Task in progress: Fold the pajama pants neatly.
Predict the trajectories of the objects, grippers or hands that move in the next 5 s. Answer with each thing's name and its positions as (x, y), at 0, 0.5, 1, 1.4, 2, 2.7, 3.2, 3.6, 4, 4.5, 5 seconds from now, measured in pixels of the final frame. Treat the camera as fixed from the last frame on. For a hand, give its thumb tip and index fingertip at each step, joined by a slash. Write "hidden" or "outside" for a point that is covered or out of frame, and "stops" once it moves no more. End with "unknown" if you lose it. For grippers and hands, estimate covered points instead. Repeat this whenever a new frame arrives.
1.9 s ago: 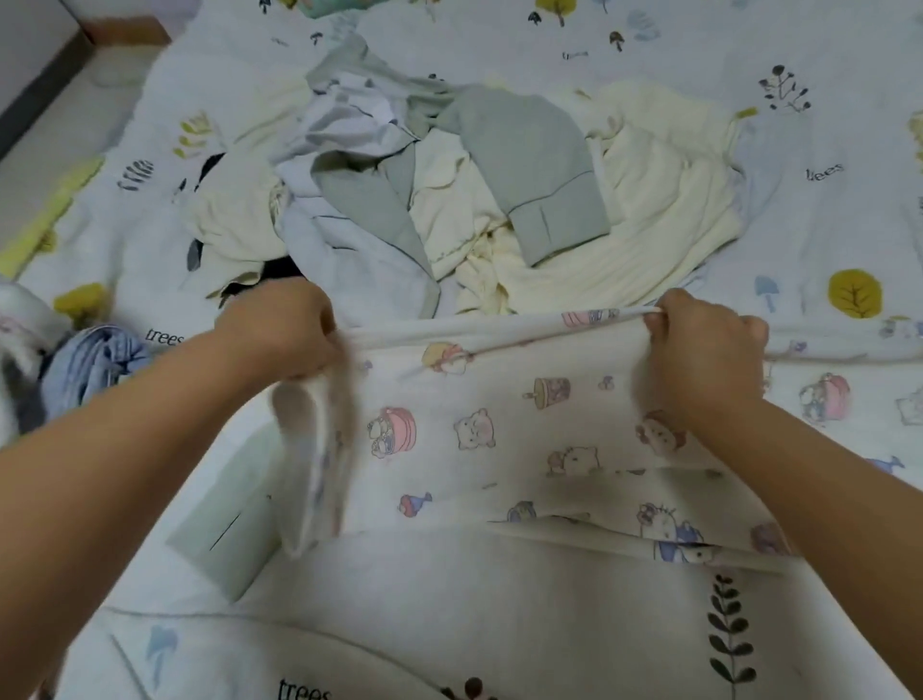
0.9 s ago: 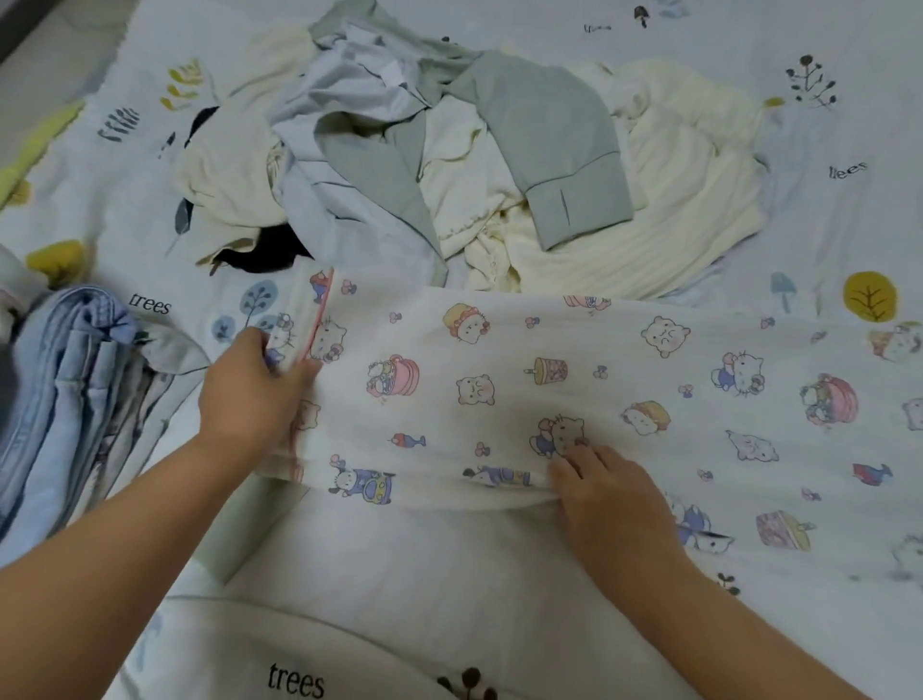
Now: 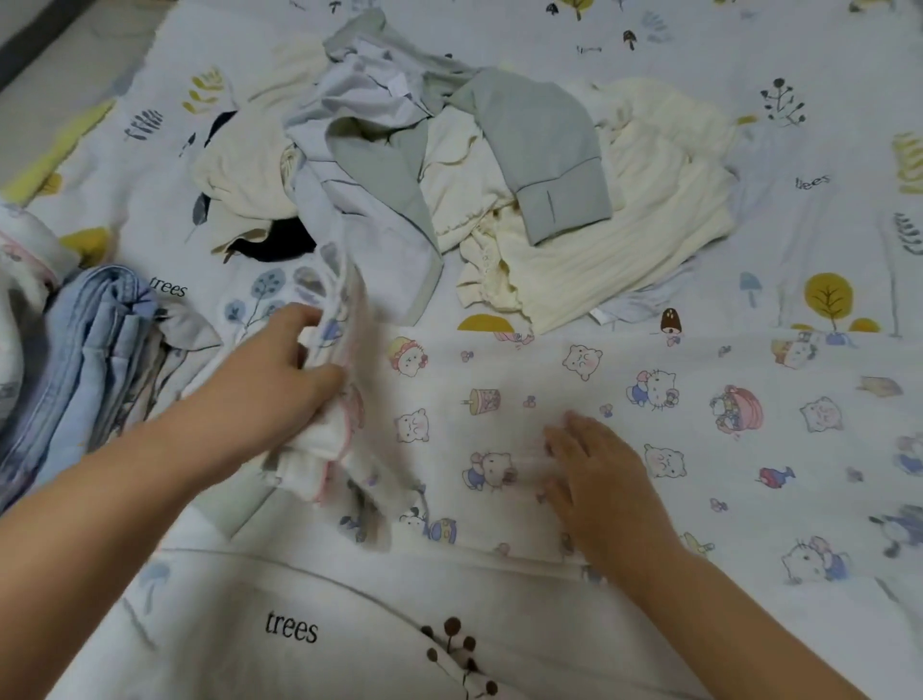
white cartoon-print pajama pants: (678, 440) (763, 439) (778, 456) (783, 461) (785, 466) (683, 436) (618, 450) (621, 453) (604, 454) (612, 454) (631, 435)
left hand: (347, 361)/(346, 315) (678, 451)/(656, 408) (616, 460)/(610, 403) (682, 477)/(668, 418) (695, 461)/(670, 412) (500, 373)/(533, 413) (507, 427)/(459, 413) (501, 430)/(478, 360) (550, 430)/(537, 367) (508, 431)/(473, 427) (503, 399)/(445, 368)
right hand: (537, 464)/(539, 411) (734, 493)/(731, 454) (673, 440)/(689, 395) (887, 487)/(897, 463) outside (616, 554)/(582, 495) (738, 470)/(758, 432) (738, 458)/(778, 429) (659, 438)/(696, 380) (708, 458)/(741, 436) (746, 394)/(750, 308)

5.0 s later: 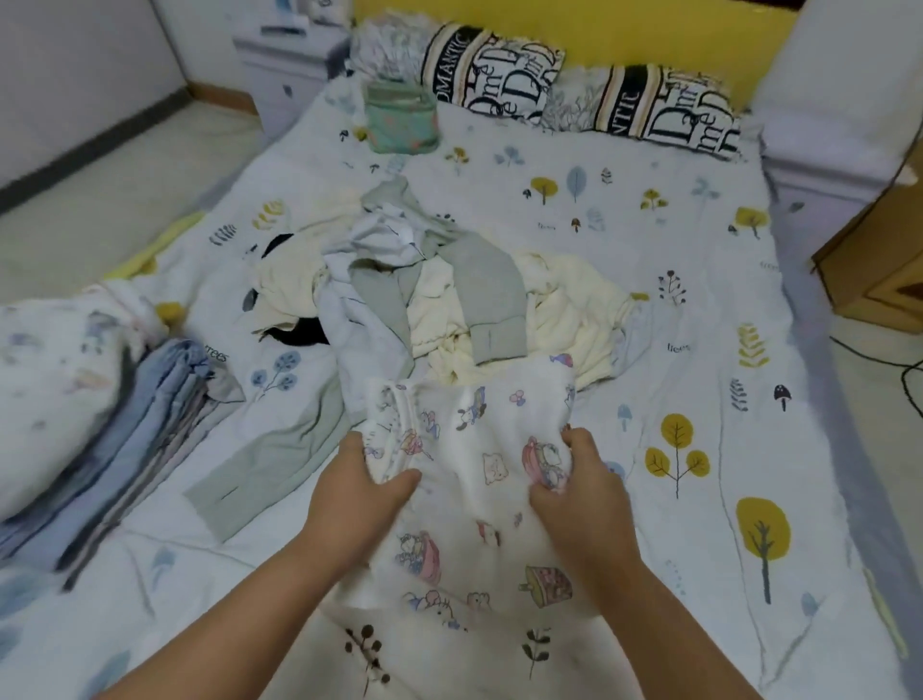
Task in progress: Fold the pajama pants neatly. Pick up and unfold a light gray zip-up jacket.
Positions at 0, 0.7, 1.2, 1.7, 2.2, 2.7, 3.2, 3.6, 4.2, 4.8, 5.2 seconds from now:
white cartoon-print pajama pants: (469, 491) (269, 460) (135, 424) (107, 399) (117, 430) (112, 420) (83, 389) stops
left hand: (414, 464)/(386, 443) outside outside outside outside outside outside (77, 394)/(109, 369) (298, 366)/(309, 368) (344, 369)/(359, 338) (333, 332)/(341, 305)
right hand: (537, 480)/(547, 436) (183, 405)/(191, 362) outside outside (22, 348)/(36, 289) (27, 365)/(37, 344) outside/(3, 395) (219, 408)/(234, 384) (412, 378)/(407, 375) (372, 322)/(395, 292) (381, 324)/(370, 327)

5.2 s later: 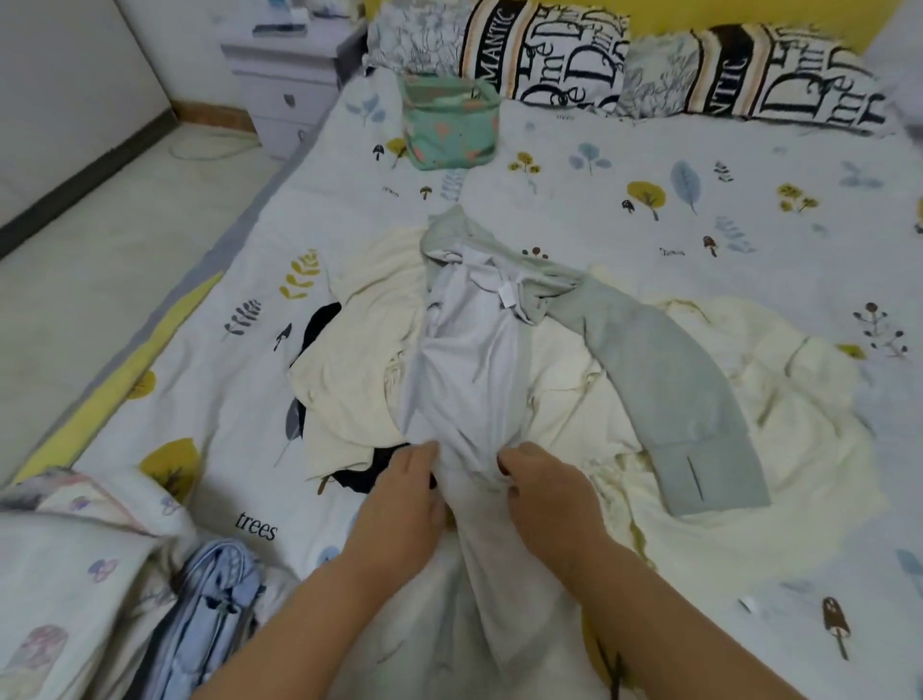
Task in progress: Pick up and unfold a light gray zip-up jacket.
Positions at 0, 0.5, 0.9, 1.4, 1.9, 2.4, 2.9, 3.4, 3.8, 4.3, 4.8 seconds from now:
light gray-green zip-up jacket: (476, 390) (659, 452) hidden hidden hidden hidden hidden hidden hidden hidden hidden
left hand: (438, 489)/(440, 436) (711, 557)/(653, 455) unknown
right hand: (518, 470)/(504, 483) outside unknown

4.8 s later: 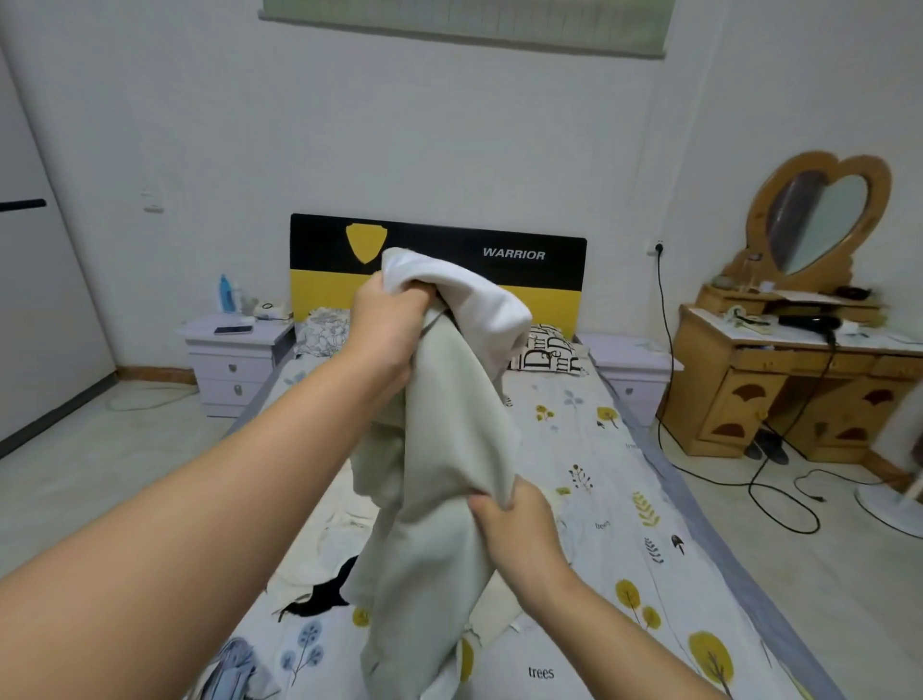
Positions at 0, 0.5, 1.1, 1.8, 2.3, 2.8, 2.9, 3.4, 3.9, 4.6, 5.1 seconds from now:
light gray-green zip-up jacket: (433, 462) (474, 508) (462, 530) (462, 552) (527, 555) (485, 535) (474, 523) (424, 471) (451, 531) (456, 562) (487, 528)
left hand: (426, 286)/(437, 274) (444, 418)/(403, 393) (404, 441)/(426, 434) (366, 379)/(368, 369) (358, 438)/(369, 440) (470, 384)/(471, 401) (439, 357)/(453, 375) (389, 250)/(402, 263) (414, 442)/(414, 393) (489, 384)/(479, 397) (460, 350)/(437, 348)
right hand: (475, 492)/(465, 479) (518, 367)/(500, 372) (561, 410)/(565, 408) (543, 421)/(541, 438) (574, 319)/(575, 335) (521, 339)/(533, 355) (518, 375)/(536, 388) (426, 524)/(429, 528) (476, 361)/(489, 383) (463, 494)/(477, 487) (550, 447)/(544, 453)

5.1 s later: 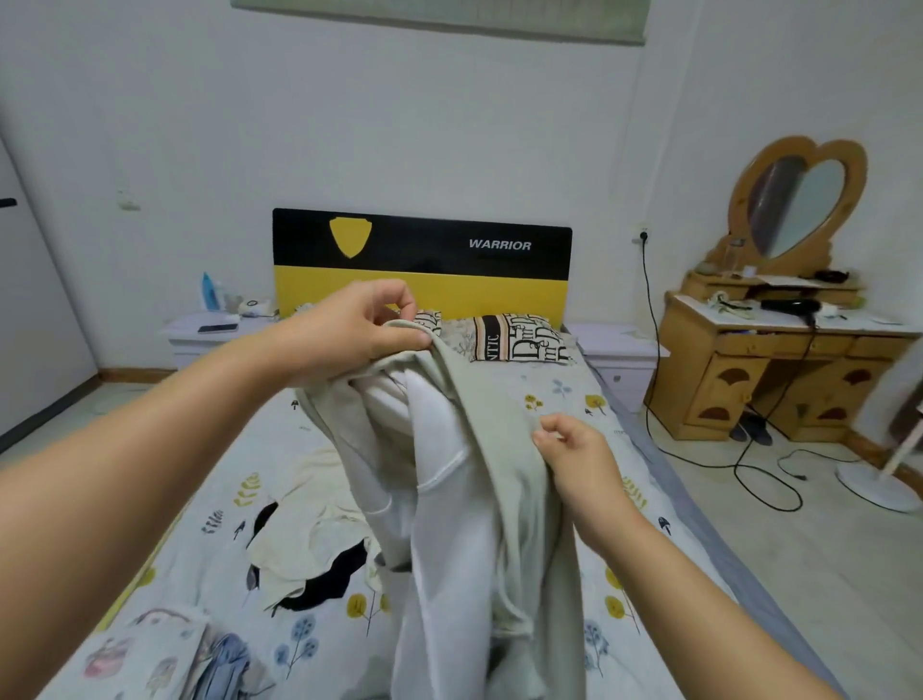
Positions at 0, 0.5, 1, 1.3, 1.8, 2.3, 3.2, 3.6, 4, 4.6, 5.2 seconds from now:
light gray-green zip-up jacket: (469, 512) (413, 518) (428, 535) (404, 546) (392, 547) (385, 536) (450, 534) (462, 533) (489, 473) (437, 671) (439, 667)
left hand: (437, 338)/(413, 337) (483, 283)/(479, 311) (368, 442)/(372, 391) (378, 331)/(370, 348) (463, 308)/(466, 346) (345, 319)/(351, 341) (348, 433)/(368, 401) (377, 382)/(379, 400) (403, 269)/(412, 272) (378, 580)/(374, 592) (399, 591)/(381, 576)
right hand: (532, 432)/(525, 437) (437, 498)/(454, 495) (513, 484)/(515, 503) (448, 504)/(456, 521) (437, 448)/(444, 459) (509, 485)/(494, 476) (556, 436)/(553, 448) (582, 374)/(570, 398) (592, 236)/(603, 264) (493, 563)/(499, 578) (473, 581)/(481, 561)

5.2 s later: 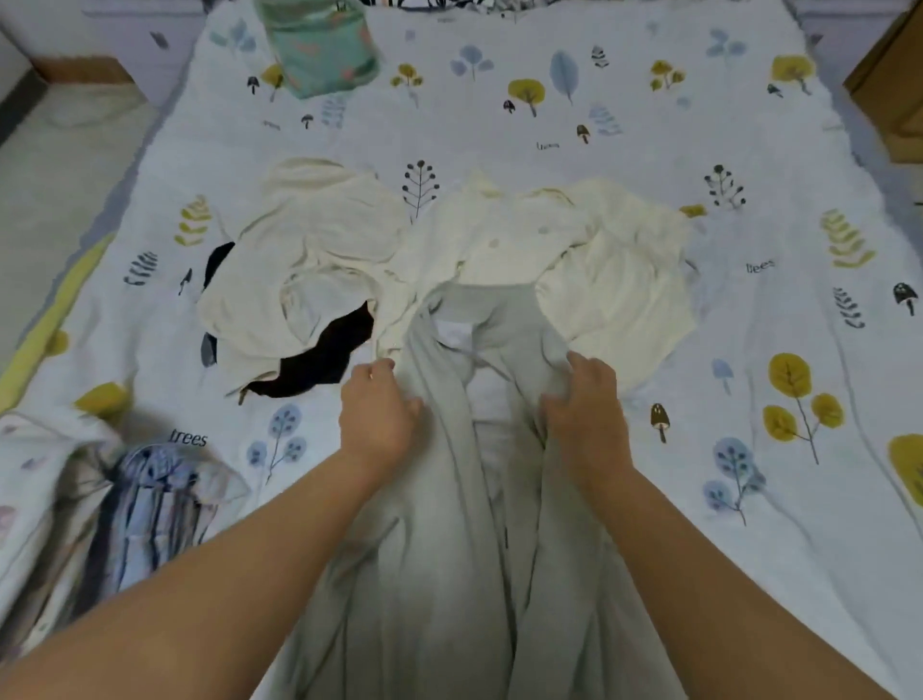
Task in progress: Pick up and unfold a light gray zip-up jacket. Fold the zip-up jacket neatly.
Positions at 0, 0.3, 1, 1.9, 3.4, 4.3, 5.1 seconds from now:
light gray-green zip-up jacket: (483, 512) (474, 501) (472, 496) (450, 553) (460, 534) (453, 581) (448, 591)
left hand: (416, 393)/(388, 367) (471, 533)/(419, 496) (438, 569)/(395, 567) (407, 670)/outside outside/(440, 683) outside outside
right hand: (549, 391)/(565, 356) (526, 562)/(599, 515) (456, 602)/(482, 550) (407, 671)/(424, 681) (483, 687)/(484, 693) outside outside

